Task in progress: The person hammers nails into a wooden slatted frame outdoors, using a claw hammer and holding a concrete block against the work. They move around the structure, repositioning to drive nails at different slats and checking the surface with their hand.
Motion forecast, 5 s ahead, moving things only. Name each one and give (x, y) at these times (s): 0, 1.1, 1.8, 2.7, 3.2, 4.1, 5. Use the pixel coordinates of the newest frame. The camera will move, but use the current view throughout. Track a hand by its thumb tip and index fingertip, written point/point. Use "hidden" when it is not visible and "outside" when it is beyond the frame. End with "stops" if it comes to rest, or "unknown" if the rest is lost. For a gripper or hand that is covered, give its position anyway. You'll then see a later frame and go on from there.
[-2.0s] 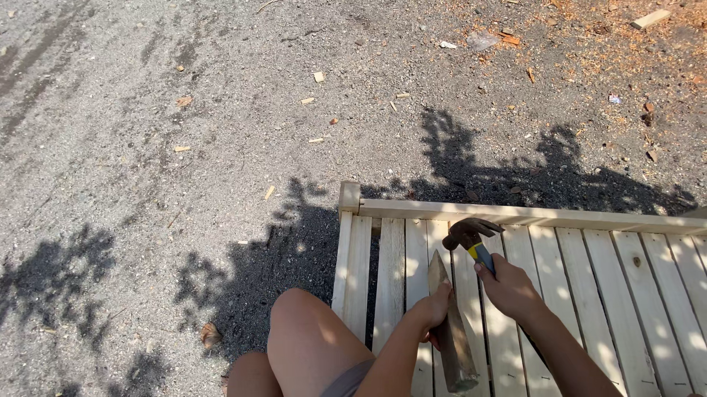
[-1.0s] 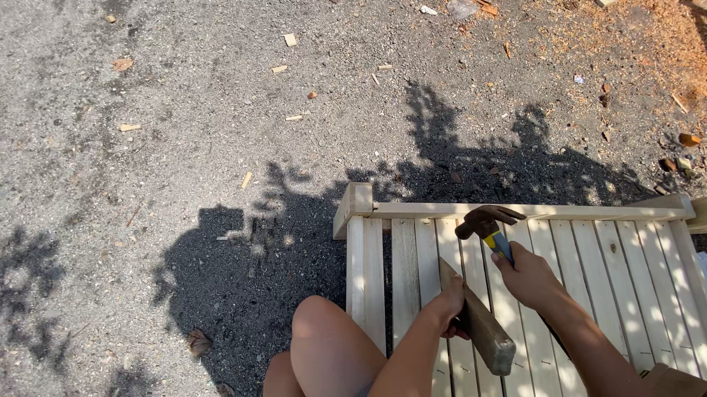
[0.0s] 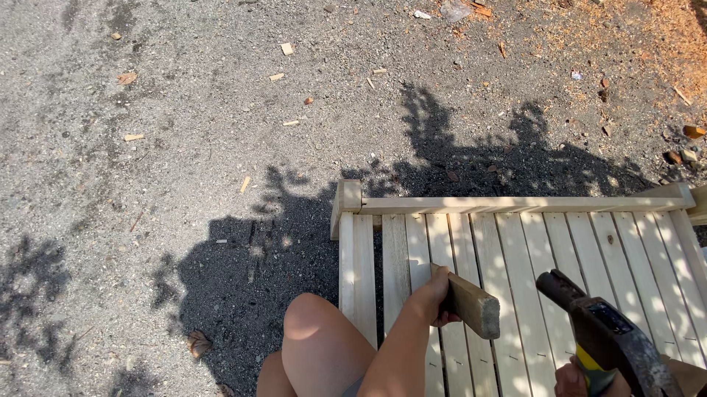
claw hammer with yellow, gray and black handle: (599, 373) (618, 365) (510, 303) (562, 342) stops
tapered wooden wedge block: (468, 303) (460, 281) (448, 274) (448, 274) hidden hidden hidden
left hand: (451, 262)/(467, 301) (446, 270)/(466, 275) (355, 248)/(347, 256) (443, 184)/(460, 189) (423, 197)/(458, 194) (395, 211)/(450, 194) (410, 212)/(459, 199)
right hand: (570, 334)/(566, 339) (587, 357)/(599, 369) (498, 303)/(518, 303) (484, 253)/(472, 272) (483, 251)/(469, 269) (469, 267)/(464, 270) (483, 275)/(476, 273)

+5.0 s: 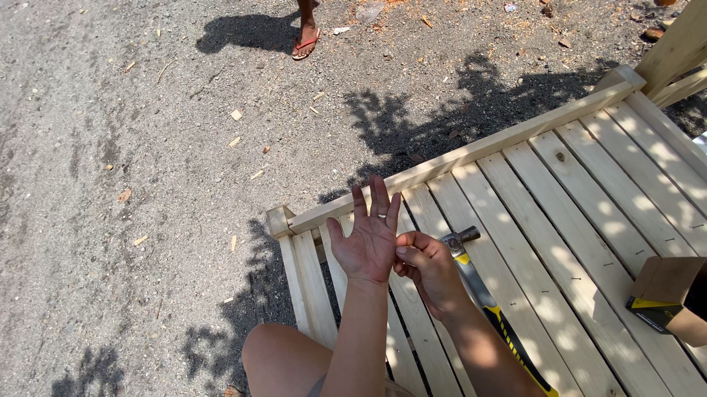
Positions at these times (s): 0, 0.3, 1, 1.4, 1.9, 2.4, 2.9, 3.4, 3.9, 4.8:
claw hammer with yellow, gray and black handle: (477, 286) (477, 286) (475, 272) (444, 277) (467, 274) (504, 298) (455, 325) (452, 338) outside (371, 365)
tapered wooden wedge block: hidden hidden (382, 254) (394, 251) (401, 255) (411, 256) (395, 269) (395, 276) (395, 289) (372, 274)
left hand: (324, 216)/(355, 187) (354, 199)/(382, 188) (410, 267)/(380, 241) (406, 253)/(389, 236) (415, 258)/(396, 239) (427, 263)/(403, 241) (416, 285)/(393, 250) (409, 294)/(391, 252) (401, 311)/(389, 261) (384, 245)/(402, 278)
right hand: (400, 248)/(396, 248) (421, 246)/(414, 252) (476, 273)/(484, 287) (452, 282)/(469, 262) (473, 283)/(490, 262) (504, 306)/(522, 297) (452, 334)/(475, 318) (427, 339)/(452, 337) outside (364, 372)/(368, 390)

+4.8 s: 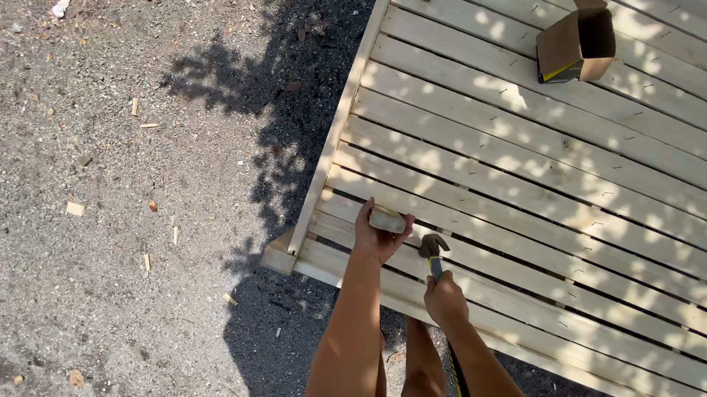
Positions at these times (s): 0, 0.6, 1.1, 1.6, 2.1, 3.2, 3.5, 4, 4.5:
claw hammer with yellow, gray and black handle: (436, 269) (435, 261) (438, 264) (440, 260) (441, 260) (366, 246) (366, 227) (419, 163) (416, 166)
tapered wooden wedge block: (387, 221) (391, 218) (399, 219) (398, 219) (398, 219) (399, 225) (399, 225) (399, 225) (413, 215)
left hand: (370, 192)/(401, 199) (369, 196)/(391, 200) (373, 195)/(398, 197) (378, 193)/(403, 199) (382, 188)/(409, 191) (307, 219)/(307, 221) (308, 221)/(307, 221) (304, 223)/(306, 226) (303, 227)/(305, 230)
right hand: (428, 275)/(439, 280) (428, 272)/(438, 279) (434, 273)/(445, 279) (438, 270)/(450, 275) (439, 266)/(452, 272) (367, 250)/(376, 247) (369, 232)/(374, 241) (420, 171)/(425, 156) (423, 242)/(410, 218)

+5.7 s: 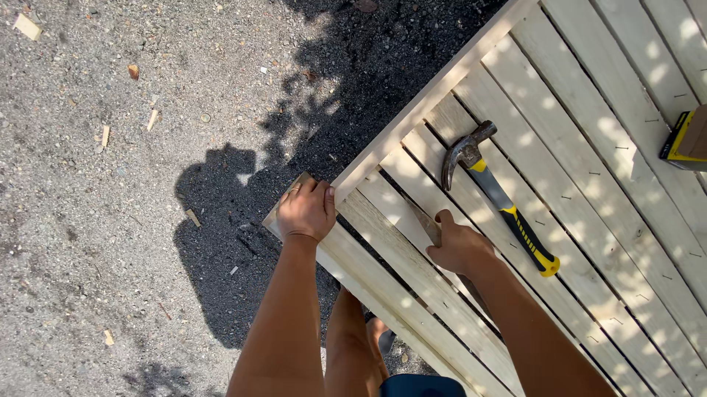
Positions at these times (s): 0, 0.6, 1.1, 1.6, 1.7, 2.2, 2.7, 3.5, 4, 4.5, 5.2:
claw hammer with yellow, gray and black handle: (495, 193) (495, 193) (495, 193) (492, 191) (492, 188) (547, 281) (424, 280) (407, 240) (378, 234) (390, 250) (390, 240)
tapered wooden wedge block: (444, 245) (453, 259) (470, 266) (460, 262) (458, 260) (459, 258) (458, 297) (441, 263) (439, 257) (446, 264) (467, 265)
left hand: (330, 188)/(328, 188) (331, 188)/(325, 174) (448, 209)/(465, 214) (430, 198)/(445, 209) (429, 193)/(447, 206) (428, 192)/(449, 207) (518, 255)/(460, 206) (543, 226)/(559, 215) (547, 242)/(577, 203) (530, 251)/(571, 199) (530, 257)/(578, 210)
right hand: (431, 253)/(441, 222) (442, 254)/(450, 242) (480, 208)/(471, 209) (491, 208)/(509, 190) (491, 205)/(507, 189) (516, 286)/(523, 281) (432, 318)/(433, 312) (397, 234)/(394, 248) (391, 240)/(388, 252) (474, 214)/(494, 181) (534, 218)/(561, 188)

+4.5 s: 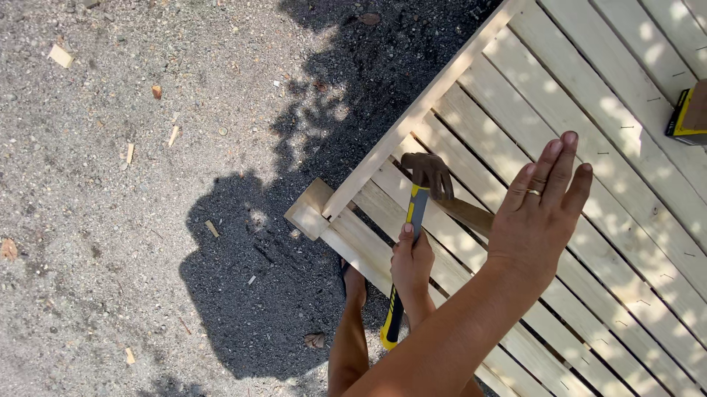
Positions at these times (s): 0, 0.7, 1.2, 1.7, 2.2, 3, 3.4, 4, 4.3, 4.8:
claw hammer with yellow, gray and black handle: (416, 215) (420, 210) (410, 236) (433, 261) (466, 252) (421, 205) (499, 266) (563, 303) (588, 340) (648, 375)
tapered wooden wedge block: (473, 217) (482, 215) (479, 217) (469, 232) (406, 293) (360, 291) (385, 298) (465, 261) (500, 264) (503, 263)
left hand: (549, 224)/(583, 168) (550, 231)/(592, 177) (541, 228)/(581, 170) (497, 251)/(493, 205) (408, 249)/(379, 238) (383, 248)/(324, 235) (405, 258)/(368, 240) (475, 241)/(437, 215) (509, 247)/(470, 216) (512, 241)/(473, 212)
right hand: (492, 186)/(507, 156) (550, 188)/(573, 159) (393, 232)/(395, 243) (432, 275)/(439, 277) (454, 245)/(459, 252) (412, 195)/(425, 204) (484, 250)/(487, 266) (530, 278)/(527, 295) (557, 319)/(569, 317) (579, 313)/(580, 323)

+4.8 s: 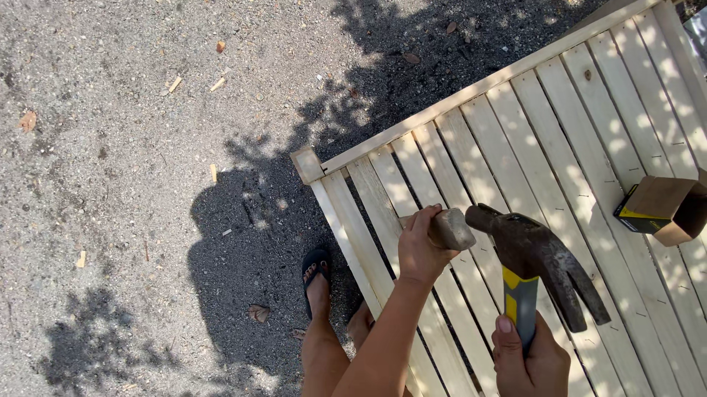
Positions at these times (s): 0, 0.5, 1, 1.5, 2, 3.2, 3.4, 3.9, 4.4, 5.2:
claw hammer with yellow, gray and black handle: (520, 309) (487, 288) (494, 273) (491, 287) (500, 282) (390, 231) (393, 228) (385, 230) (377, 221) (388, 218)
tapered wooden wedge block: (446, 229) (443, 223) (440, 227) (439, 223) (439, 224) (423, 232) stops
left hand: (463, 244)/(440, 207) (457, 240)/(437, 204) (452, 242)/(433, 206) (449, 241)/(430, 206) (447, 239)/(429, 205) (333, 250)/(333, 226) (325, 226)/(322, 205) (327, 181)/(320, 155) (358, 205)/(322, 154) (353, 209)/(323, 149)
right hand: (497, 308)/(496, 324) (482, 297)/(487, 315) (484, 287)/(488, 301) (479, 300)/(485, 318) (486, 291)/(484, 311) (380, 237)/(384, 242) (380, 238)/(386, 242) (369, 237)/(375, 246) (368, 233)/(376, 239) (381, 228)/(390, 232)

